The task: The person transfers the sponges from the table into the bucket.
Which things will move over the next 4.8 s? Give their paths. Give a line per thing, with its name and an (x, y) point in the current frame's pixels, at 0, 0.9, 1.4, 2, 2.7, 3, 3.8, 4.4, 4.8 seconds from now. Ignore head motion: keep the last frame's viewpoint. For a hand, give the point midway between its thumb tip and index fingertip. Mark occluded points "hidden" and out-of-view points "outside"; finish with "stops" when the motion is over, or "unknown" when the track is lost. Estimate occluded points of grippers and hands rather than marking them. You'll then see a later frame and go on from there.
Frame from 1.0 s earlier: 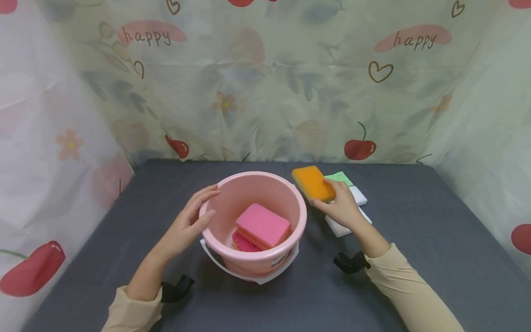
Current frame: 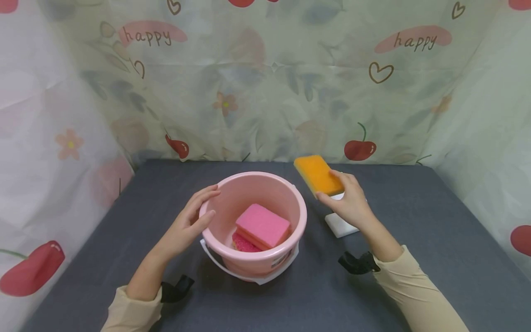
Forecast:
orange sponge: (319, 176) (317, 171) (310, 171) (288, 183) (268, 198) (265, 203) (267, 211) (267, 217) (268, 217)
right hand: (323, 181) (322, 178) (316, 181) (297, 195) (279, 208) (275, 211) (274, 212) (274, 214) (296, 198)

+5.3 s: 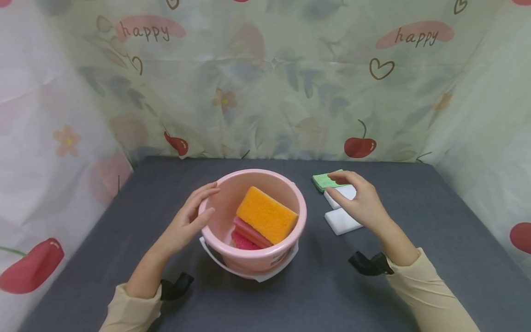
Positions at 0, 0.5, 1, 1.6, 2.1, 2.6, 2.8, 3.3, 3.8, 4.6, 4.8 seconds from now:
white sponge: (346, 219) (346, 219) (346, 219) (350, 219) (348, 215) (347, 218) (347, 217) (347, 220) (348, 207) (346, 195) (345, 193)
right hand: (326, 183) (343, 189) (348, 203) (348, 213) (348, 215) (348, 215) (347, 215) (349, 219) (350, 208) (349, 194) (348, 193)

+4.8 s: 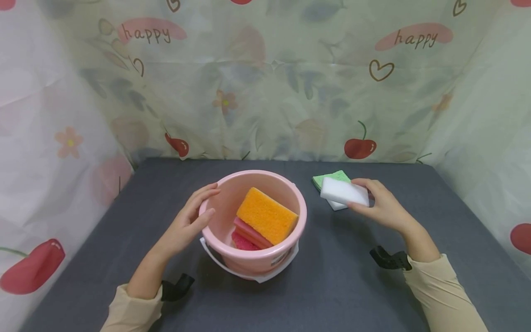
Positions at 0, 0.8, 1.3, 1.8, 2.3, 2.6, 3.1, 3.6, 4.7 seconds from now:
white sponge: (344, 193) (339, 184) (334, 180) (323, 181) (302, 189) (287, 196) (270, 209) (255, 216) (248, 247)
right hand: (348, 193) (343, 186) (339, 183) (329, 185) (308, 193) (295, 198) (278, 208) (263, 216) (259, 213)

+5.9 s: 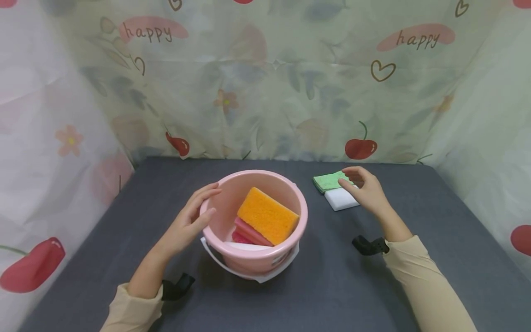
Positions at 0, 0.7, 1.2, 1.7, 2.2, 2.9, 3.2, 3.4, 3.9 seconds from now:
white sponge: (344, 198) (344, 198) (344, 197) (342, 201) (343, 201) (346, 195) (345, 191) (345, 188) (345, 183)
right hand: (338, 176) (348, 187) (342, 190) (344, 197) (346, 198) (350, 193) (350, 189) (350, 187) (350, 184)

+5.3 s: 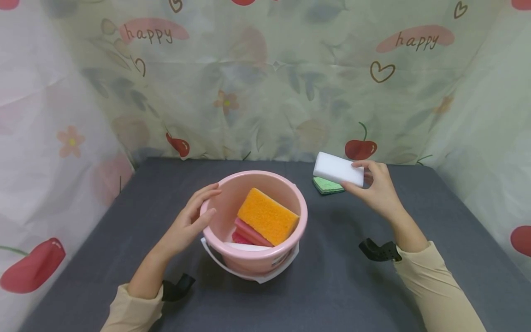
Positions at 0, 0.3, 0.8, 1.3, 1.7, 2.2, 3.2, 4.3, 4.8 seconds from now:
white sponge: (339, 171) (336, 169) (328, 169) (310, 175) (300, 180) (285, 190) (259, 204) (249, 218) (240, 236)
right hand: (345, 175) (343, 173) (336, 173) (322, 181) (313, 186) (298, 196) (272, 208) (258, 212) (259, 215)

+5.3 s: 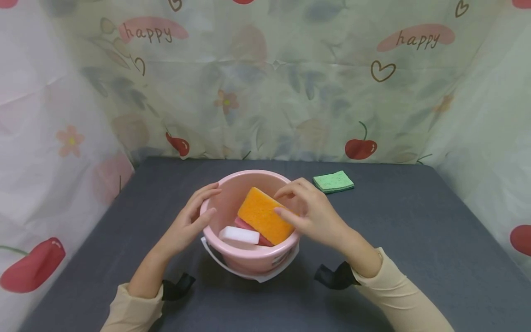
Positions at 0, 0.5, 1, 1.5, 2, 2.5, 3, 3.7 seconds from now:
right hand: (276, 204) (301, 184) (326, 174) (335, 179) (337, 181) stops

